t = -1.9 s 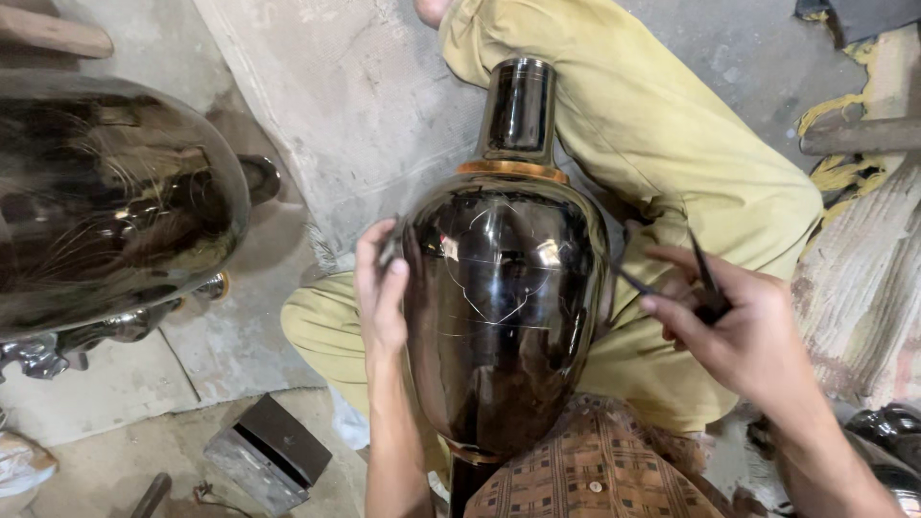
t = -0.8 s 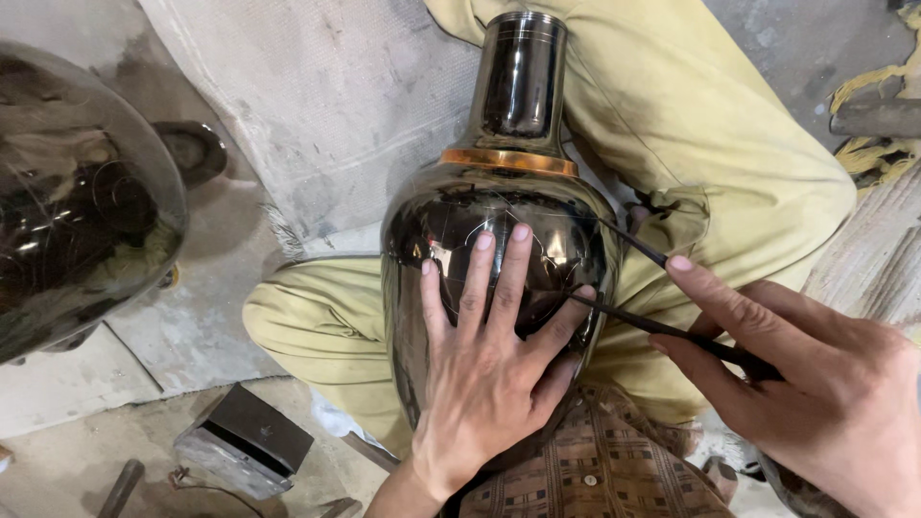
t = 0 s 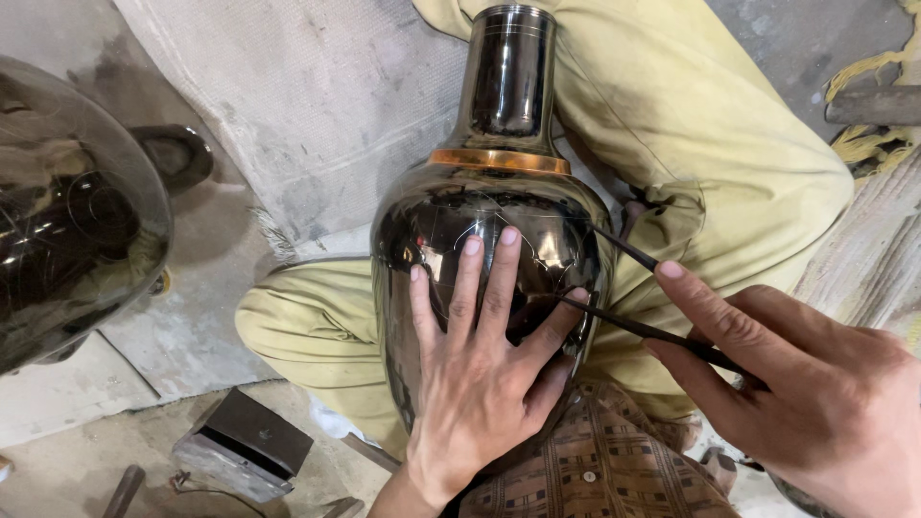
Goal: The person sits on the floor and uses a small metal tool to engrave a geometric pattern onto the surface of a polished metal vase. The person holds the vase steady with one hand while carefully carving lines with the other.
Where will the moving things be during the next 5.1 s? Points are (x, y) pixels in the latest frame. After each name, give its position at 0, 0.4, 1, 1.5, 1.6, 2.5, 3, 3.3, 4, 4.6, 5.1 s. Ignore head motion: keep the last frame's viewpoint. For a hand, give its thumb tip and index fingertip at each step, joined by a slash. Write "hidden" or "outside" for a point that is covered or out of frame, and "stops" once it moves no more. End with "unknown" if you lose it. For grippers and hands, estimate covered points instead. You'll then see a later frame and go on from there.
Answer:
dark polished vase with copper collar: (494, 270) (494, 271) (492, 272) (498, 267) (500, 263) (499, 262) (496, 262) (497, 264) (504, 260) stops
black metal divider compass: (688, 342) (688, 344) (685, 340) (679, 291) (678, 281) (630, 211) (622, 206) (627, 271) (662, 281) (696, 332) (686, 329)
left hand: (571, 361)/(583, 301) (570, 360)/(584, 300) (571, 359)/(582, 297) (571, 361)/(577, 298) (572, 358)/(577, 297) (579, 365)/(580, 296) (580, 367)/(582, 296) (579, 366)/(580, 297) (580, 362)/(573, 303) (582, 364)/(565, 304) (581, 366)/(560, 300)
right hand: (665, 356)/(676, 263) (660, 357)/(675, 265) (657, 351)/(670, 257) (647, 311)/(629, 204) (653, 302)/(626, 204) (643, 287)/(578, 224) (644, 283)/(574, 228) (640, 282)/(575, 219) (638, 292)/(609, 199) (659, 335)/(662, 244) (657, 334)/(661, 243)

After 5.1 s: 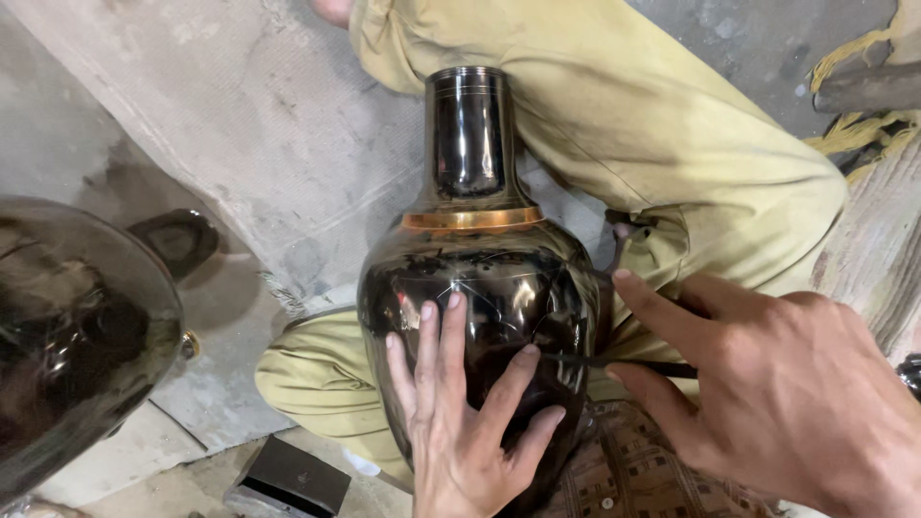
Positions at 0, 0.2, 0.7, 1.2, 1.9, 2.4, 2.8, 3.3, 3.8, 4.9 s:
dark polished vase with copper collar: (475, 317) (473, 326) (449, 321) (462, 397) (455, 374) (455, 368) (456, 372) (458, 386) (468, 384) (474, 385)
black metal divider compass: (659, 368) (629, 294) (601, 355) (562, 437) (579, 335) (506, 394) (493, 394) (517, 393) hidden (565, 412)
left hand: (559, 413)/(529, 352) (557, 425)/(459, 319) (524, 369)/(513, 368) (530, 357)/(538, 353) (466, 422)/(367, 346) (464, 423)/(365, 348) (479, 413)/(396, 340) (480, 426)/(399, 342) (472, 416)/(410, 343) (462, 422)/(413, 349)
right hand: (630, 377)/(629, 279) (607, 362)/(559, 274) (539, 367)/(529, 366) (457, 475)/(404, 319) (590, 356)/(503, 321) (532, 437)/(514, 367) (530, 414)/(573, 400) (561, 406)/(586, 379) (526, 415)/(533, 374) (556, 423)/(542, 350)

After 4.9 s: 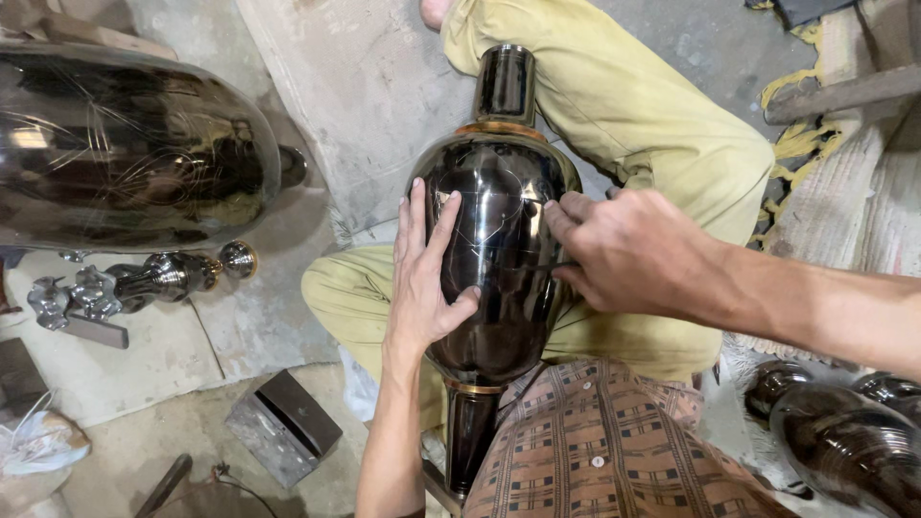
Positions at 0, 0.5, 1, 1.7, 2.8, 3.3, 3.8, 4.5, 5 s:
dark polished vase with copper collar: (492, 248) (492, 246) (487, 247) (486, 255) (478, 255) (481, 254) (482, 252) (483, 245) (489, 226)
black metal divider compass: (564, 263) (581, 253) (583, 246) (527, 191) hidden hidden hidden hidden (538, 221)
left hand: (476, 295)/(453, 194) (477, 295)/(454, 193) (477, 293)/(451, 193) (513, 285)/(471, 194) (529, 290)/(528, 214) (531, 287)/(528, 214) (534, 286)/(521, 207) stops
right hand: (556, 270)/(550, 207) (599, 256)/(555, 203) (602, 241)/(561, 204) (544, 199)/(527, 177) (543, 190)/(504, 143) (553, 198)/(536, 149) (556, 206)/(580, 180) (557, 214)/(600, 202) (553, 210)/(576, 178)

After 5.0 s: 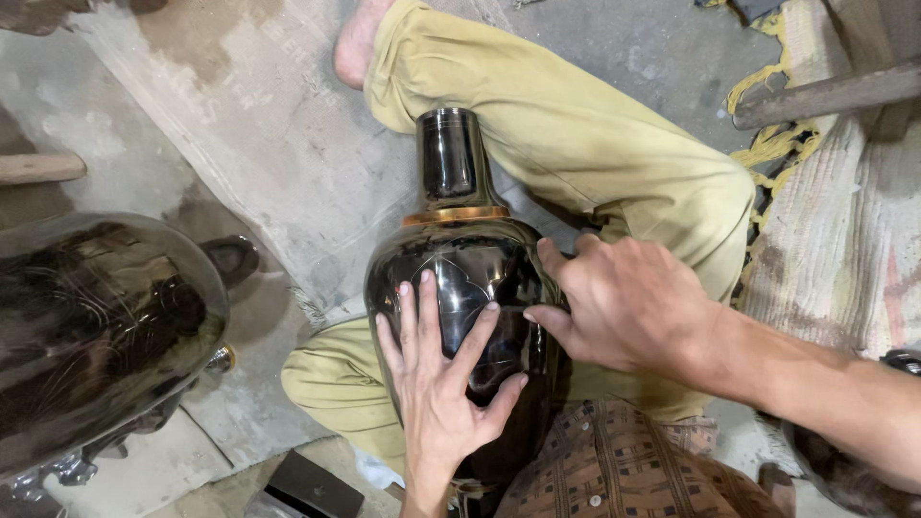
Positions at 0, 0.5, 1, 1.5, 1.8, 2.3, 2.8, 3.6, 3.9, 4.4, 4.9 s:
dark polished vase with copper collar: (466, 324) (466, 321) (474, 327) (463, 336) (469, 334) (469, 328) (450, 346) (442, 338) (442, 337) (437, 345) (432, 353)
black metal divider compass: (518, 311) (517, 311) (618, 266) (577, 265) (592, 310) (623, 339) (569, 348) (558, 339) (560, 338) (557, 340) (529, 288)
left hand: (524, 379)/(494, 307) (524, 376)/(494, 305) (490, 371)/(412, 297) (381, 341)/(362, 280) (361, 319)/(398, 295) (363, 321)/(356, 284) (512, 378)/(500, 325) (508, 374)/(492, 316) (509, 375)/(491, 315) unknown
right hand: (533, 306)/(553, 246) (530, 312)/(542, 244) (576, 293)/(595, 207) (576, 280)/(563, 265) (580, 330)/(577, 281) (585, 356)/(611, 272) (562, 351)/(551, 275) (551, 347)/(529, 274) (553, 347)/(533, 275) (547, 348)/(526, 274) (556, 315)/(497, 282)

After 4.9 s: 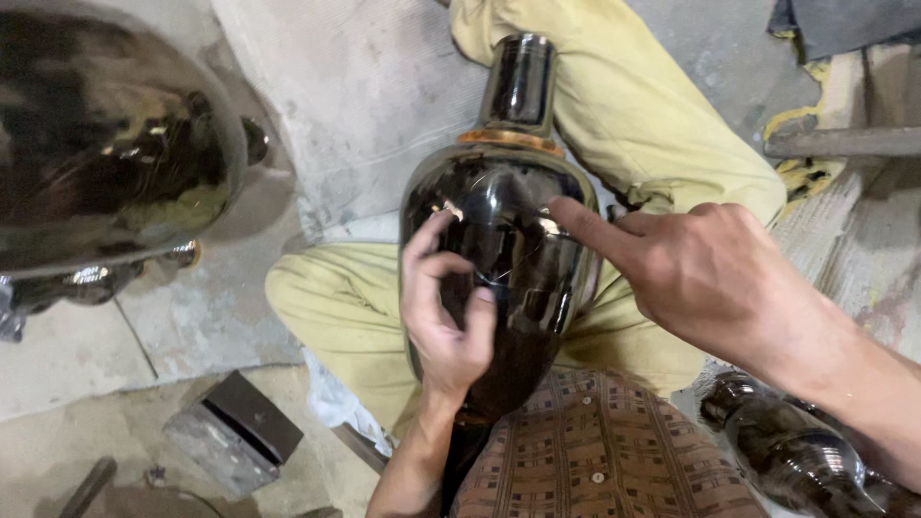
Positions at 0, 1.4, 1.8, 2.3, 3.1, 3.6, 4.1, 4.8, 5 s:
black metal divider compass: (610, 216) (546, 282) (577, 298) (596, 287) (590, 298) (584, 282) (593, 247) (524, 284) (518, 284)
left hand: (486, 292)/(473, 263) (462, 308)/(468, 250) (499, 305)/(525, 233) (517, 307)/(547, 234) (572, 321)/(540, 218) (576, 253)/(587, 235) (561, 250)/(580, 225) (541, 324)/(442, 216) (541, 326)/(444, 215)
right hand: (635, 245)/(574, 206) (615, 285)/(603, 280) (647, 275)/(606, 273) (634, 271)/(602, 244) (612, 279)/(622, 254) (555, 302)/(515, 184) (560, 275)/(557, 215) (546, 279)/(587, 277) (557, 270)/(592, 282)

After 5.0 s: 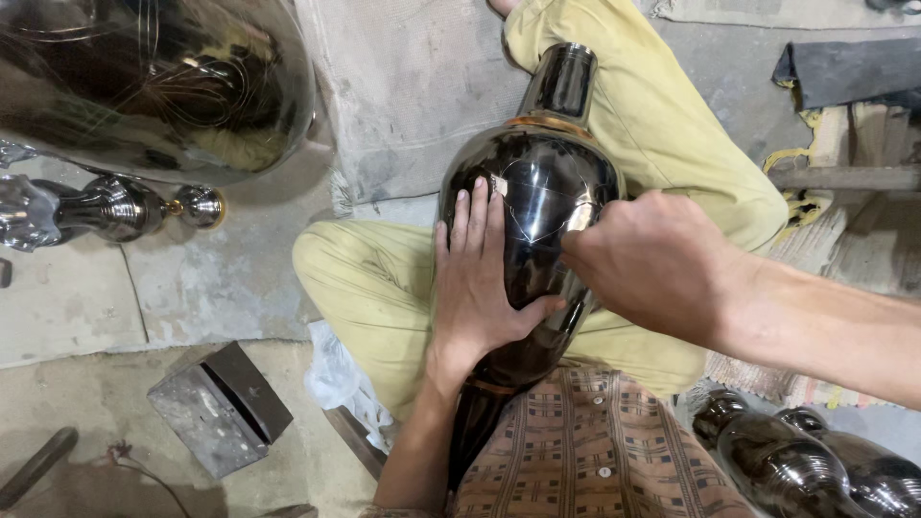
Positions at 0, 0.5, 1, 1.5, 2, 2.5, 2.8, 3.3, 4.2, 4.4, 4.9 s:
dark polished vase with copper collar: (527, 245) (530, 246) (530, 248) (532, 248) (535, 248) (539, 249) (538, 252) (540, 253) (533, 232) stops
black metal divider compass: (555, 253) (567, 265) (565, 264) (605, 281) (601, 282) (618, 271) (622, 269) (645, 198) (647, 170) stops
right hand: (596, 240)/(625, 256) (605, 260)/(614, 255) (600, 257)/(578, 236) (687, 264)/(615, 270) (674, 263)/(602, 276) (677, 261)/(636, 256) (670, 262)/(644, 246) (667, 200)/(584, 182) (641, 192)/(584, 137) (637, 193)/(583, 141) (629, 196)/(579, 141)

